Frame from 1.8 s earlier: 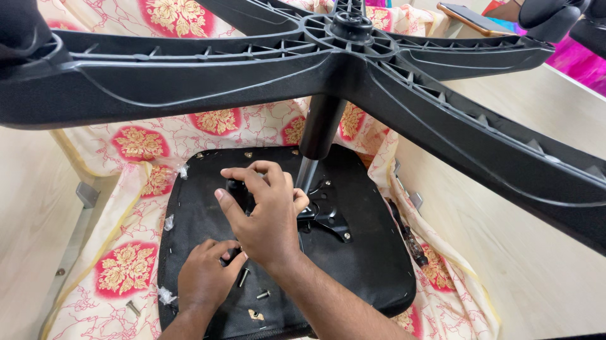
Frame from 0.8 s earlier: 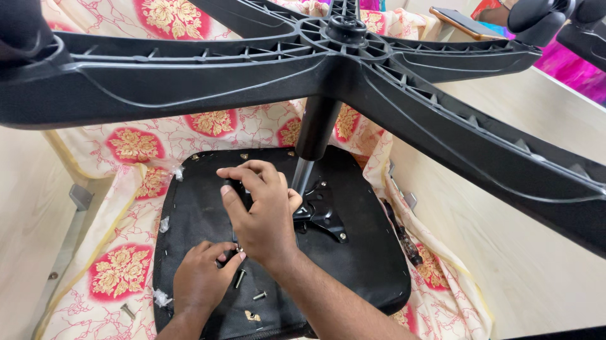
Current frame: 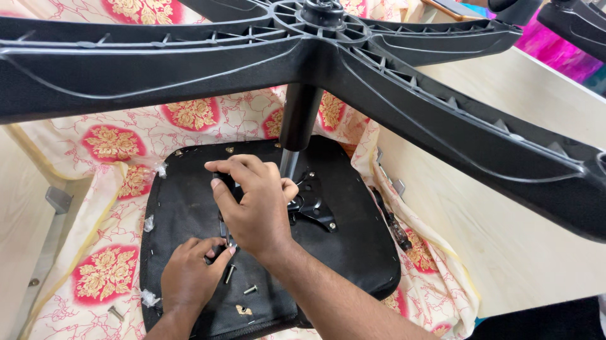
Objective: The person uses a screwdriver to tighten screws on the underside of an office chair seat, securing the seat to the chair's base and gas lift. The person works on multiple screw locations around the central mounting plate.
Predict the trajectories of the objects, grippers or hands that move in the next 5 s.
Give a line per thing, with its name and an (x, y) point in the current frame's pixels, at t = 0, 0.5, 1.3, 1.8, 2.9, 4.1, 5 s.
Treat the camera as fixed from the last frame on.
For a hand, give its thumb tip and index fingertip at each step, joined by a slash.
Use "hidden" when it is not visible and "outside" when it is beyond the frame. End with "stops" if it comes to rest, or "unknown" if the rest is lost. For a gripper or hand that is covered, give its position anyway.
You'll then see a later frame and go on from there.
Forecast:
black-handled screwdriver: (223, 196) (221, 187) (215, 183) (215, 188) stops
left hand: (232, 251)/(223, 245) (231, 253)/(224, 246) (231, 253)/(220, 248) (229, 257)/(216, 254) stops
right hand: (214, 184)/(208, 171) (206, 186)/(199, 172) (196, 180)/(196, 164) (195, 183)/(194, 171) (197, 186)/(203, 158) (196, 191)/(196, 173) (205, 189)/(198, 171)

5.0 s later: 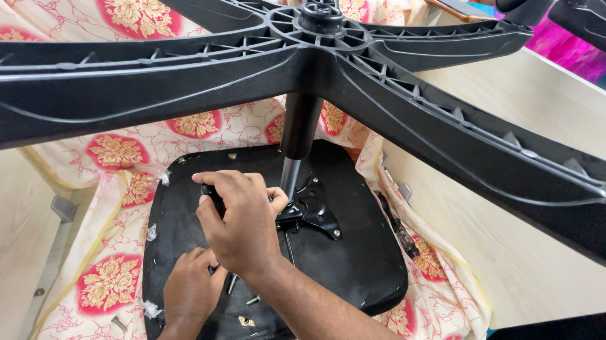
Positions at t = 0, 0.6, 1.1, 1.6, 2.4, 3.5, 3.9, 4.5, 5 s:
right hand: (202, 199)/(195, 181) (193, 210)/(194, 189) (200, 203)/(195, 176) (203, 202)/(197, 182) (193, 207)/(196, 187) (188, 189)/(190, 173) (185, 199)/(187, 183) (206, 201)/(202, 182) (201, 209)/(202, 189)

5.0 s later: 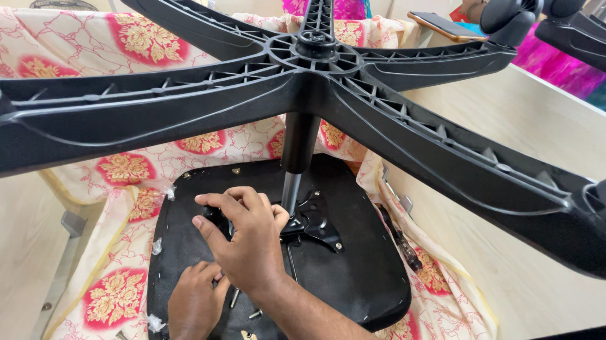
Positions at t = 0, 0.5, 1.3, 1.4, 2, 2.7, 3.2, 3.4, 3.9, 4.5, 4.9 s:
black-handled screwdriver: (218, 221) (214, 212) (219, 209) (221, 208) (224, 211) (221, 216) (222, 209) (219, 204) (219, 212) (265, 221) (266, 232)
silver screw: hidden hidden hidden hidden hidden hidden hidden hidden (228, 264) (216, 268) (211, 271)
left hand: (230, 276)/(220, 276) (229, 278)/(219, 279) (230, 276)/(224, 268) (231, 276)/(225, 267) (231, 276)/(226, 263) (230, 275)/(224, 267) (230, 275)/(223, 266) (230, 274)/(223, 268) (228, 268)/(220, 265) (224, 267)/(212, 263) (223, 267)/(212, 264)
right hand: (200, 225)/(201, 205) (198, 211)/(197, 190) (198, 203)/(201, 186) (202, 204)/(205, 187) (204, 213)/(210, 191) (203, 218)/(204, 197) (211, 211)/(206, 189) (214, 205)/(203, 189) (221, 192)/(213, 173) (257, 198)/(267, 179) (255, 218)/(264, 197)

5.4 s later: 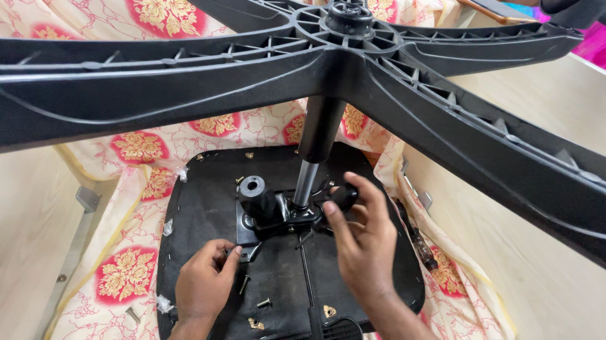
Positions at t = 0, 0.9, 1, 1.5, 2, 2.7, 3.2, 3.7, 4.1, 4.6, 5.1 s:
black-handled screwdriver: (331, 208) (385, 225) (387, 225) (386, 223) (381, 219) (377, 215) stops
left hand: (238, 249)/(230, 248) (332, 279)/(341, 240) (332, 279)/(340, 242) (336, 279)/(339, 241) (337, 280)/(340, 240) (338, 280)/(340, 241) (339, 280)/(341, 240) (338, 279)/(340, 241) (338, 277)/(341, 239) (348, 290)/(340, 239) (349, 288)/(343, 238)
right hand: (331, 207)/(349, 178) (385, 219)/(407, 193) (388, 218)/(408, 193) (388, 218)/(409, 192) (388, 207)/(396, 185) (389, 199)/(387, 183) (382, 200)/(390, 180) (395, 190)/(391, 172) (390, 192)/(387, 173) (381, 199)/(389, 179) (392, 196)/(390, 175)

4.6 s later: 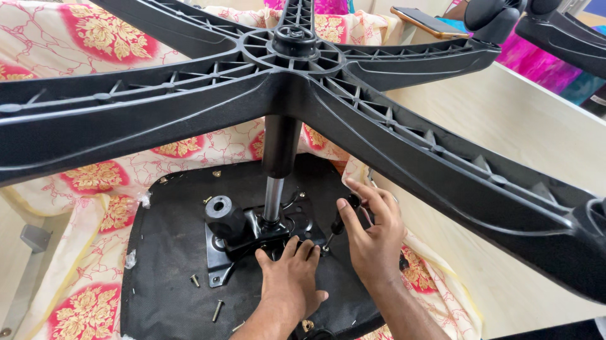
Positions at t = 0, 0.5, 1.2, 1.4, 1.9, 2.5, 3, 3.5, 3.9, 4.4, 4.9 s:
right hand: (344, 206)/(350, 186) (354, 202)/(350, 182) (351, 195)/(346, 180) (341, 197)/(350, 177) (354, 193)/(348, 178) (343, 196)/(352, 176) (359, 192)/(351, 177) (346, 196)/(352, 183) (339, 197)/(346, 184) (354, 194)/(353, 176) (343, 194)/(345, 178)

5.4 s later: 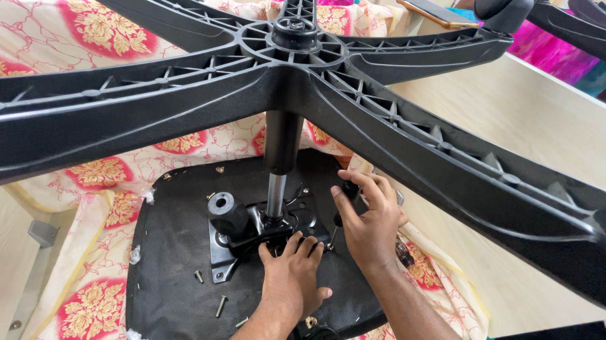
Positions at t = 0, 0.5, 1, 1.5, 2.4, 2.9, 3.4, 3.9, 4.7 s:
black-handled screwdriver: (340, 215) (340, 214) (338, 213) (343, 214) (351, 236) (337, 234) (333, 233) (328, 231) (327, 265)
left hand: (328, 294)/(315, 246) (329, 265)/(322, 237) (333, 272)/(327, 242) (336, 277)/(329, 245) (312, 261)/(331, 241) (310, 257)/(324, 229) (311, 248)/(322, 217) (314, 248)/(324, 223) (284, 246)/(290, 237)
right hand: (334, 192)/(343, 176) (337, 190)/(343, 176) (332, 190)/(338, 177) (340, 194)/(344, 177) (359, 197)/(368, 175) (326, 241)/(340, 229) (327, 242)/(338, 230) (321, 239)/(331, 228) (298, 237)/(301, 236)

